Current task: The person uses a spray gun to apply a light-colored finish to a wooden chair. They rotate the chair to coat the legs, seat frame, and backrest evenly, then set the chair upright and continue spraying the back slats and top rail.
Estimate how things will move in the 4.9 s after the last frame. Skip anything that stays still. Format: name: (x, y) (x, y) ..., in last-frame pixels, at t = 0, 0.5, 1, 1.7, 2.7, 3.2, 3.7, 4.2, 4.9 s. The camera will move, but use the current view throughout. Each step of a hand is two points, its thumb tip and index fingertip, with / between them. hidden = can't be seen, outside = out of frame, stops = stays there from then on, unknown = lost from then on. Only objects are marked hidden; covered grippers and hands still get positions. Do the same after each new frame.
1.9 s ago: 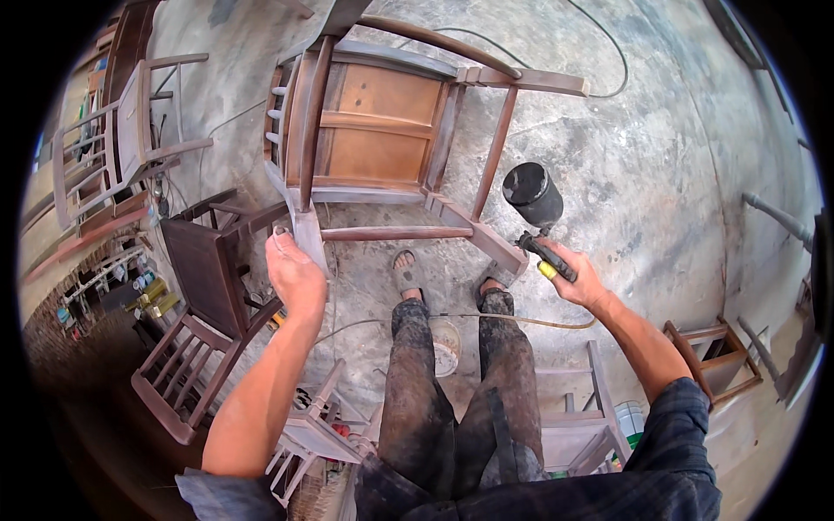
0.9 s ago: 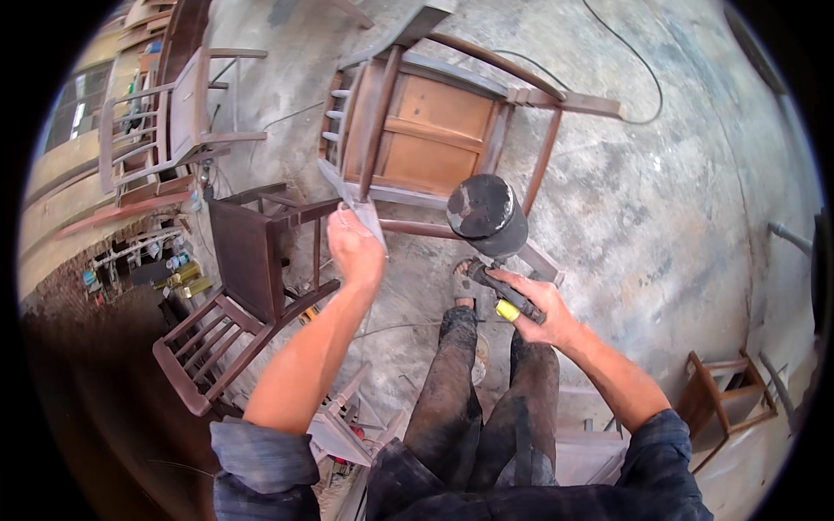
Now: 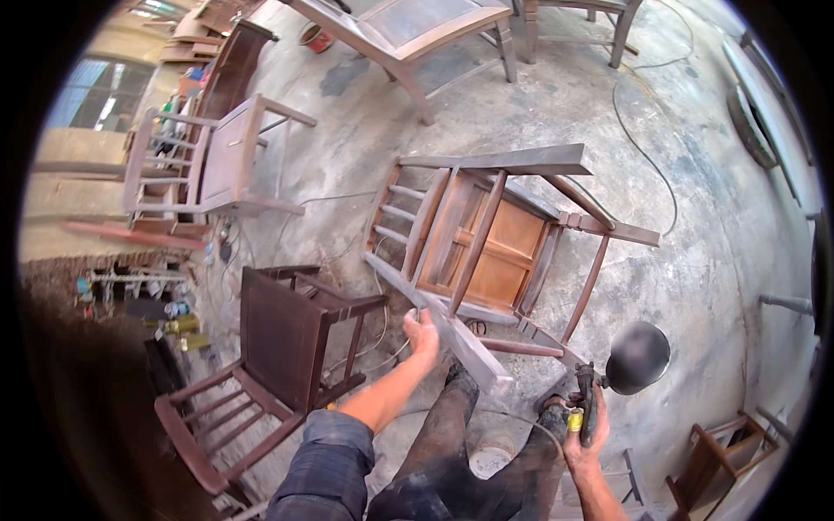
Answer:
wooden slat-back chair: (480, 250) (468, 245) (473, 248) (483, 247) (517, 256) (535, 256) (569, 252) (641, 231) (625, 203)
spray gun with black cup: (612, 378) (585, 356) (592, 375) (647, 392) (678, 397) (656, 402) (650, 406) (618, 419) (619, 441)
left hand: (422, 309)/(412, 313) (389, 286)/(395, 295) (396, 273)/(404, 280) (403, 284)/(405, 286) (402, 288)/(402, 294) (394, 264)/(394, 271) (415, 247)/(415, 254) (560, 154)/(555, 163) (534, 71)/(529, 69)
right hand: (575, 411)/(592, 382) (532, 373)/(569, 356) (525, 388)/(577, 377) (600, 404)/(634, 387) (645, 403)/(664, 394) (627, 408)/(645, 399) (621, 414)/(641, 403) (593, 418)/(613, 414) (595, 441)/(616, 439)

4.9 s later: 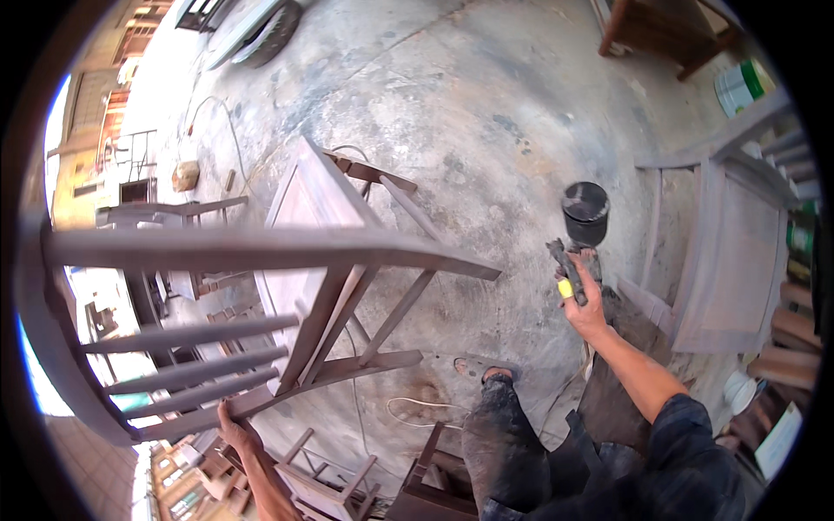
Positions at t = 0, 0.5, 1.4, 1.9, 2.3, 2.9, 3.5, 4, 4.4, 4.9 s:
wooden slat-back chair: (306, 267) (341, 318) (375, 335) (380, 314) (387, 348) (364, 377) (333, 377) (338, 373) (330, 358) (338, 358)
spray gun with black cup: (577, 242) (545, 253) (480, 253) (471, 239) (471, 239) (489, 247) (463, 293) (359, 274) (342, 257) (343, 259)
left hand: (215, 403)/(217, 395) (244, 420)/(247, 414) (440, 376)/(404, 379) (390, 426)/(361, 395) (396, 438)/(378, 403) (307, 478)/(311, 458) (277, 468)/(277, 455) (296, 489)/(287, 481) (298, 493)/(290, 485) (297, 493)/(294, 487)
right hand: (566, 286)/(568, 253) (548, 299)/(542, 267) (494, 293)/(475, 266) (481, 281)/(466, 251) (486, 280)/(465, 252) (506, 281)/(486, 264) (484, 306)/(467, 299) (374, 287)/(358, 278) (362, 272)/(343, 263) (358, 272)/(341, 262)

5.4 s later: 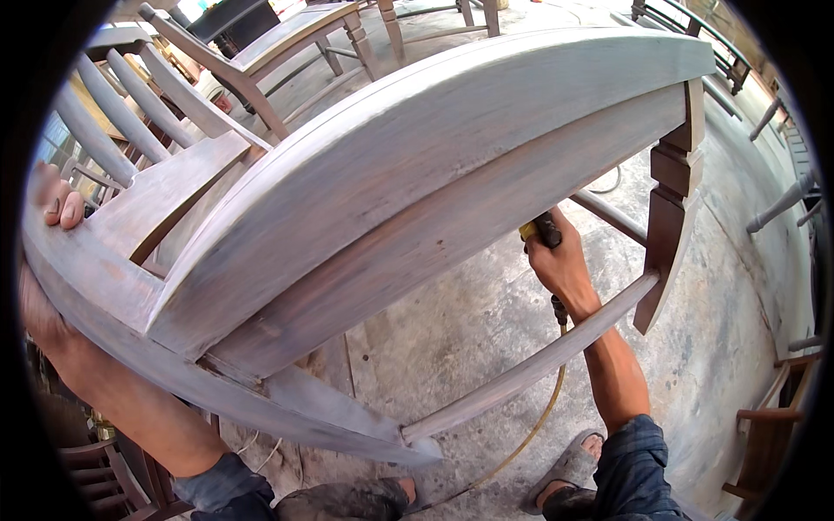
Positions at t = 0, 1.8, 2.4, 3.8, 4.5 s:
wooden slat-back chair: (365, 234) (322, 261) (343, 254) (327, 246) (321, 222)
spray gun with black cup: (545, 229) (469, 280) (514, 248) (490, 255) (514, 244)
right hand: (525, 229)/(526, 200) (443, 282)/(437, 247) (488, 244)/(484, 244) (476, 299)/(472, 261) (500, 296)/(501, 259)

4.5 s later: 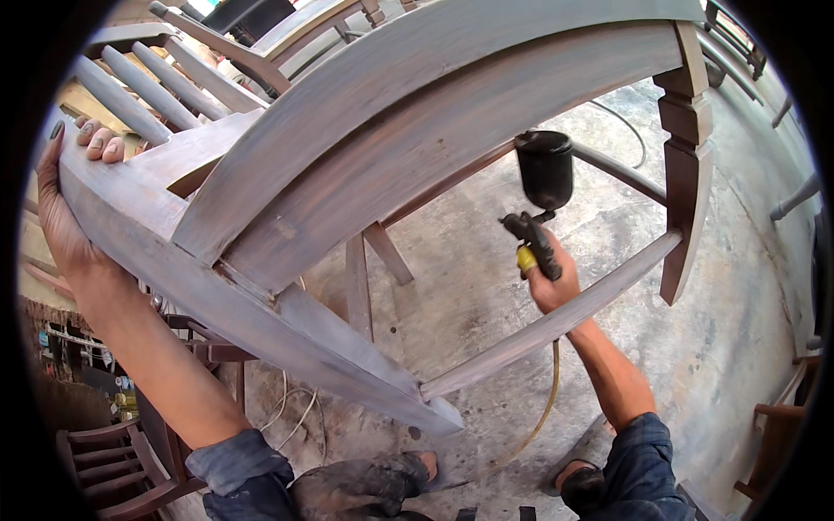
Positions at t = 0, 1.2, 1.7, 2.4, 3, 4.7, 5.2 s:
wooden slat-back chair: (352, 176) (291, 174) (295, 177) (293, 180) (278, 179) (262, 153) (261, 156)
spray gun with black cup: (538, 208) (429, 201) (431, 194) (438, 201) (427, 186) (471, 311) (451, 267)
left hand: (67, 139)/(84, 130) (71, 119)/(86, 118) (71, 121)/(81, 123) (73, 122)/(81, 119) (61, 127)/(77, 115) (72, 103)/(85, 101) (69, 111)/(80, 110)
right hand: (526, 259)/(527, 224) (420, 254)/(411, 223) (419, 243)/(410, 214) (424, 251)/(418, 219) (413, 236)/(407, 211) (460, 366)/(458, 345) (427, 324)/(435, 285)

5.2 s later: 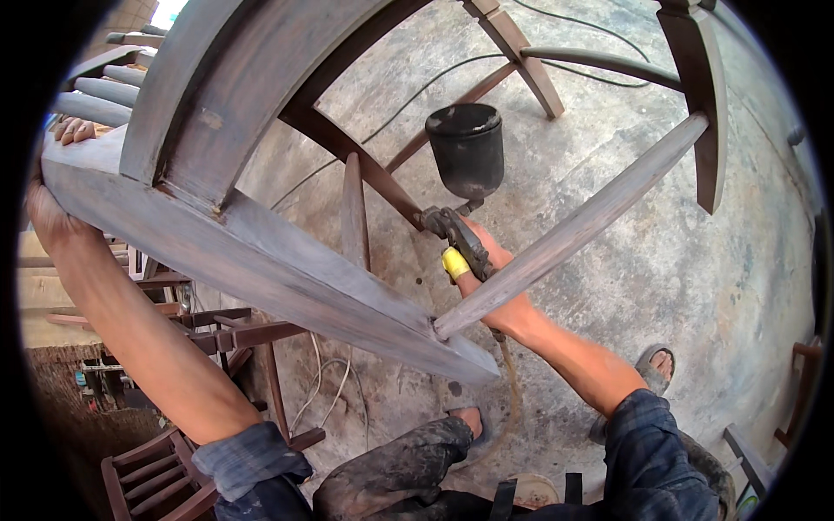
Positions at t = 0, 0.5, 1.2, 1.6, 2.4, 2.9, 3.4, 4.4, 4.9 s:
wooden slat-back chair: (241, 124) (242, 121) (248, 118) (258, 113) (324, 51) (321, 45) (323, 45) (323, 47) (321, 52)
spray gun with black cup: (463, 195) (504, 239) (479, 225) (502, 228) (607, 142) (610, 127) (636, 173) (638, 172) (619, 140)
right hand: (446, 262)/(449, 218) (492, 303)/(490, 273) (463, 287)/(467, 249) (490, 299)/(488, 264) (576, 168)/(576, 174) (584, 140)/(580, 149) (604, 183)/(602, 176) (609, 186)/(608, 180) (596, 163)/(598, 163)

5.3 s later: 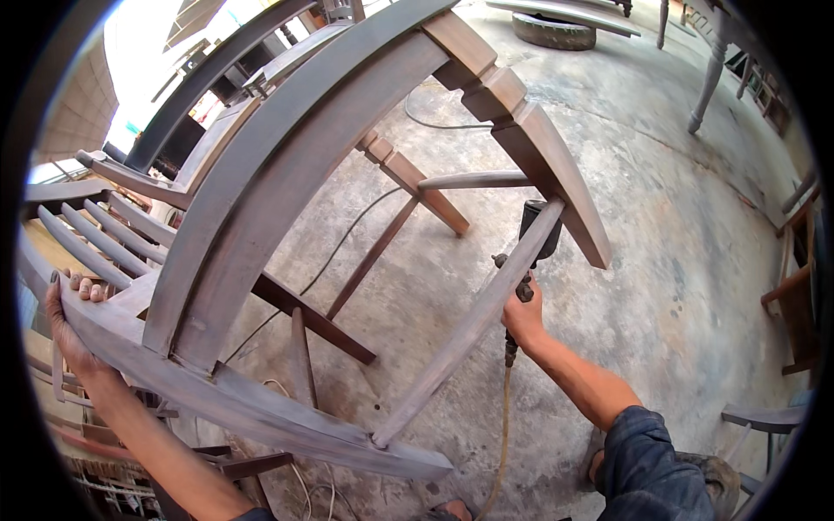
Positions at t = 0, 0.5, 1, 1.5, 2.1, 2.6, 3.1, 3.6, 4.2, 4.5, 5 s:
wooden slat-back chair: (261, 228) (268, 239) (271, 259) (264, 252) (258, 246) (249, 258) stops
spray gun with black cup: (528, 258) (475, 255) (483, 263) (510, 273) (454, 183) (468, 178) (466, 175) (467, 176) (462, 177) (469, 189) (457, 183)
right hand: (501, 278)/(501, 267) (454, 291)/(457, 274) (456, 303)/(463, 280) (485, 305)/(488, 298) (429, 226)/(430, 200) (448, 214)/(446, 195) (446, 214)/(445, 196) (446, 219)/(444, 196) (442, 222)/(443, 199) (451, 233)/(453, 207) (444, 231)/(442, 200)

